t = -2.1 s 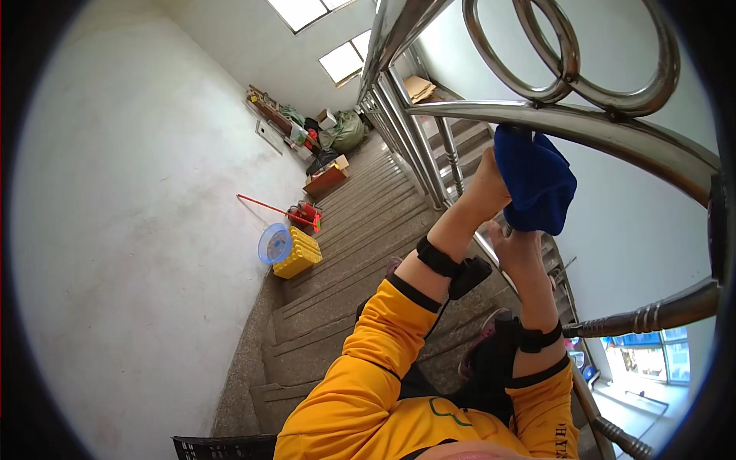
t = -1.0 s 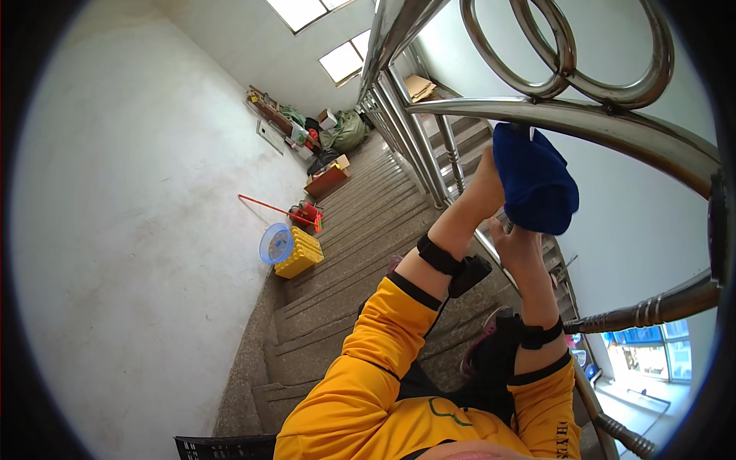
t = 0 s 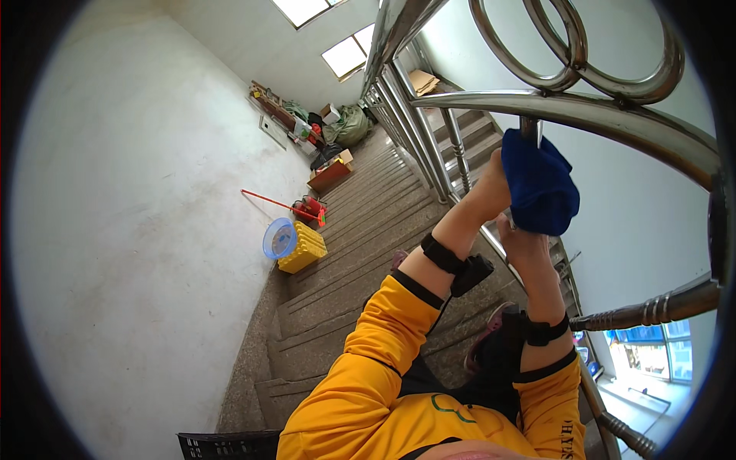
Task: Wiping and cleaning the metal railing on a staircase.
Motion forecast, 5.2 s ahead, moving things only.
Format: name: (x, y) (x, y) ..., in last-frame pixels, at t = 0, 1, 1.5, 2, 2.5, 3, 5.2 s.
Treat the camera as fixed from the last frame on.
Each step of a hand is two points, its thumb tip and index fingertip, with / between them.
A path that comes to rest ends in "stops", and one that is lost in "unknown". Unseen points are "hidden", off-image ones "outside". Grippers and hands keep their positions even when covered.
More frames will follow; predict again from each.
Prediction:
blue cleaning cloth: (541, 184) (540, 192) (523, 214) (526, 182) (517, 218) (527, 204) (468, 114)
left hand: (545, 179)/(541, 158) (541, 189)/(544, 163) (536, 219)/(536, 205) (531, 198)/(531, 154) (540, 214)/(535, 201) (532, 196)/(540, 183) (475, 98)/(480, 93)
right hand: (501, 215)/(520, 182) (574, 188)/(576, 179) (527, 193)/(540, 172) (533, 204)/(553, 176) (536, 188)/(554, 170) (523, 198)/(548, 168) (501, 204)/(536, 173)

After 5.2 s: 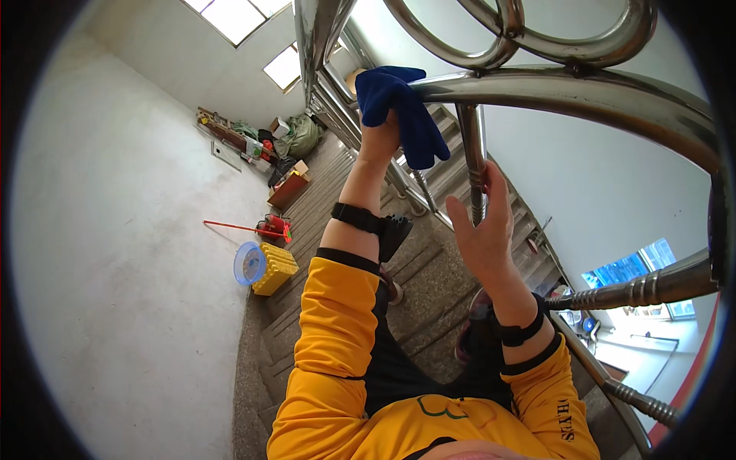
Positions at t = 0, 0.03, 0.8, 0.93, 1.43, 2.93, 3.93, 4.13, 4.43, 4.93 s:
blue cleaning cloth: (403, 110) (402, 110) (459, 113) (457, 113) (417, 111) (332, 153) (365, 154) (372, 154) (383, 155) (421, 128)
left hand: (408, 93)/(411, 86) (404, 93)/(408, 88) (458, 109)/(453, 88) (455, 110)/(452, 91) (413, 97)/(419, 84) (302, 137)/(340, 119) (387, 104)/(397, 115) (392, 110)/(403, 122) (385, 111)/(396, 124) (420, 127)/(418, 114)
right hand: (453, 198)/(485, 159) (450, 199)/(486, 159) (457, 200)/(483, 162) (457, 199)/(482, 161) (460, 197)/(484, 158) (458, 198)/(488, 159) (529, 340)/(533, 347) (520, 389)/(528, 390) (492, 379)/(499, 369) (504, 397)/(510, 397)

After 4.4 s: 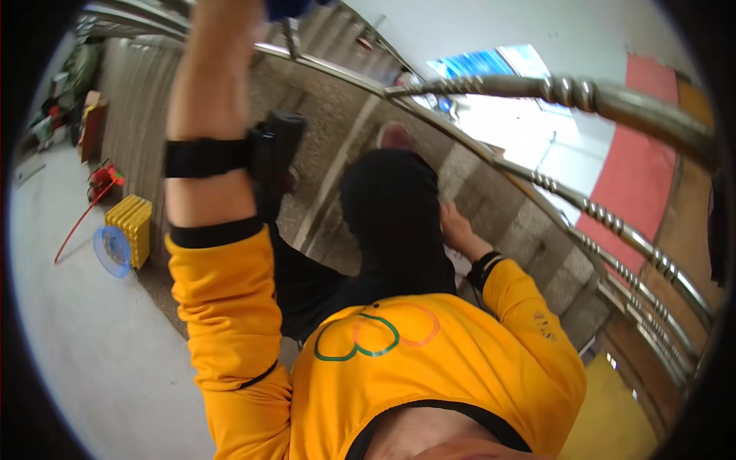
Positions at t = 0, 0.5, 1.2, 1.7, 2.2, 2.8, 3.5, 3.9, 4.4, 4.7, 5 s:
blue cleaning cloth: (287, 7) outside outside outside outside outside outside (240, 21) (188, 34) (132, 22) hidden
left hand: outside outside outside outside outside outside outside (249, 29)/(243, 5) (169, 27)/(181, 12) (119, 21)/(128, 0) unknown
right hand: (439, 223)/(441, 211) (450, 231)/(452, 226) (424, 289)/(427, 282) (399, 268)/(401, 261) (393, 201)/(392, 193) (363, 111)/(363, 105) (425, 33)/(353, 10) (243, 58)/(240, 21) (249, 38)/(238, 17) outside outside

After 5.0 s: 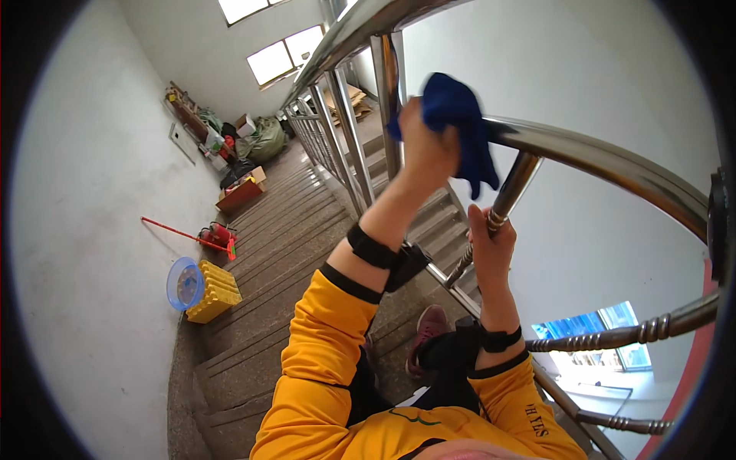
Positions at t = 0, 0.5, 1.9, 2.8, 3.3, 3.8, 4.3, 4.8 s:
blue cleaning cloth: (458, 124) (530, 152) (513, 226) (524, 225) (502, 231) (507, 222) (506, 220) (514, 229)
left hand: (457, 132)/(462, 112) (534, 192)/(531, 112) (512, 225)/(525, 194) (526, 212)/(517, 193) (502, 229)/(516, 201) (515, 213)/(517, 191) (506, 225)/(508, 203) (520, 227)/(523, 200)
right hand: (470, 211)/(474, 218) (483, 209)/(502, 185) (484, 210)/(497, 185) (484, 221)/(494, 206) (484, 209)/(498, 194) (466, 233)/(489, 204) (469, 237)/(492, 210) (488, 206)/(498, 188)

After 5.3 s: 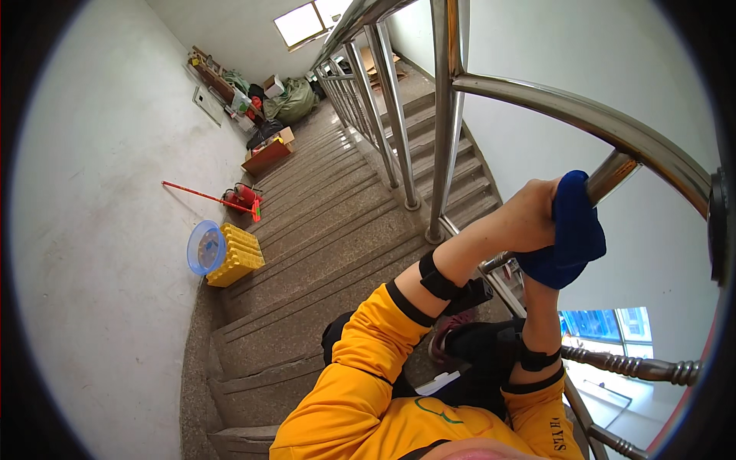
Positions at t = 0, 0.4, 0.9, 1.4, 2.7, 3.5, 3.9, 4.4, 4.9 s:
blue cleaning cloth: (570, 232) (564, 234) (560, 231) (569, 235) (560, 221) (575, 234) (575, 235) (560, 223) (579, 234)
left hand: (578, 229)/(577, 207) (573, 237)/(575, 216) (570, 231)/(573, 210) (581, 237)/(587, 209) (568, 209)/(573, 183) (583, 230)/(578, 213) (581, 232)/(579, 213) (567, 221)/(572, 197) (588, 229)/(587, 201)
right hand: (540, 208)/(554, 193) (532, 215)/(558, 197) (524, 224)/(550, 202) (549, 216)/(563, 197) (529, 226)/(553, 203) (569, 243)/(574, 212) (569, 239)/(566, 216) (528, 233)/(550, 210) (550, 229)/(571, 212)

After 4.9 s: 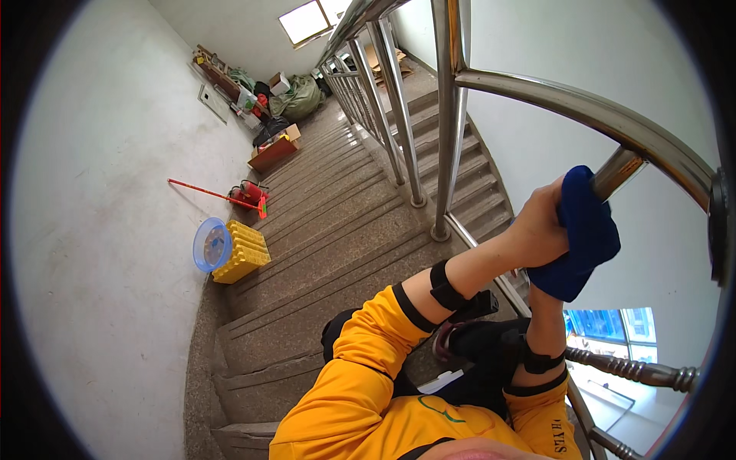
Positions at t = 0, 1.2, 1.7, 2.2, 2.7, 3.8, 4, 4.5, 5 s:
blue cleaning cloth: (583, 235) (552, 229) (557, 242) (541, 243) (521, 258) (482, 240) (455, 238) (390, 198) (431, 146)
left hand: (593, 229)/(592, 201) (560, 233)/(561, 189) (572, 240)/(574, 207) (559, 243)/(555, 221) (529, 263)/(529, 253) (461, 225)/(498, 218) (426, 220)/(473, 212) (342, 181)/(403, 160) (436, 131)/(431, 121)
right hand: (555, 229)/(576, 211) (527, 223)/(535, 201) (583, 234)/(584, 222) (587, 231)/(589, 220) (564, 228)/(559, 216) (524, 207)/(523, 206) (524, 206)/(524, 208) (514, 199)/(519, 192) (522, 214)/(527, 216)

